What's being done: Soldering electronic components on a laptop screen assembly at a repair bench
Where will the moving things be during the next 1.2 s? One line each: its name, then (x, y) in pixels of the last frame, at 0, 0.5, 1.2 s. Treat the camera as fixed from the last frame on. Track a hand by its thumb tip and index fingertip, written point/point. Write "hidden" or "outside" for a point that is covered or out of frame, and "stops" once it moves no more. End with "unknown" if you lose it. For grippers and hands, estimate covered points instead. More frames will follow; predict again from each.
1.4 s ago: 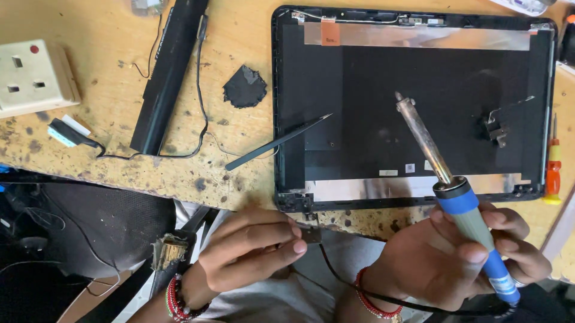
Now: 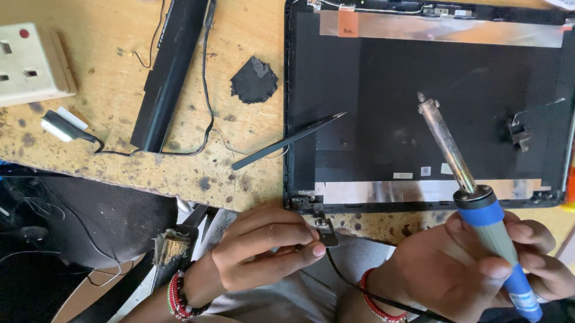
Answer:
right hand: (490, 267)/(441, 245) (499, 265)/(459, 251) (501, 268)/(536, 263)

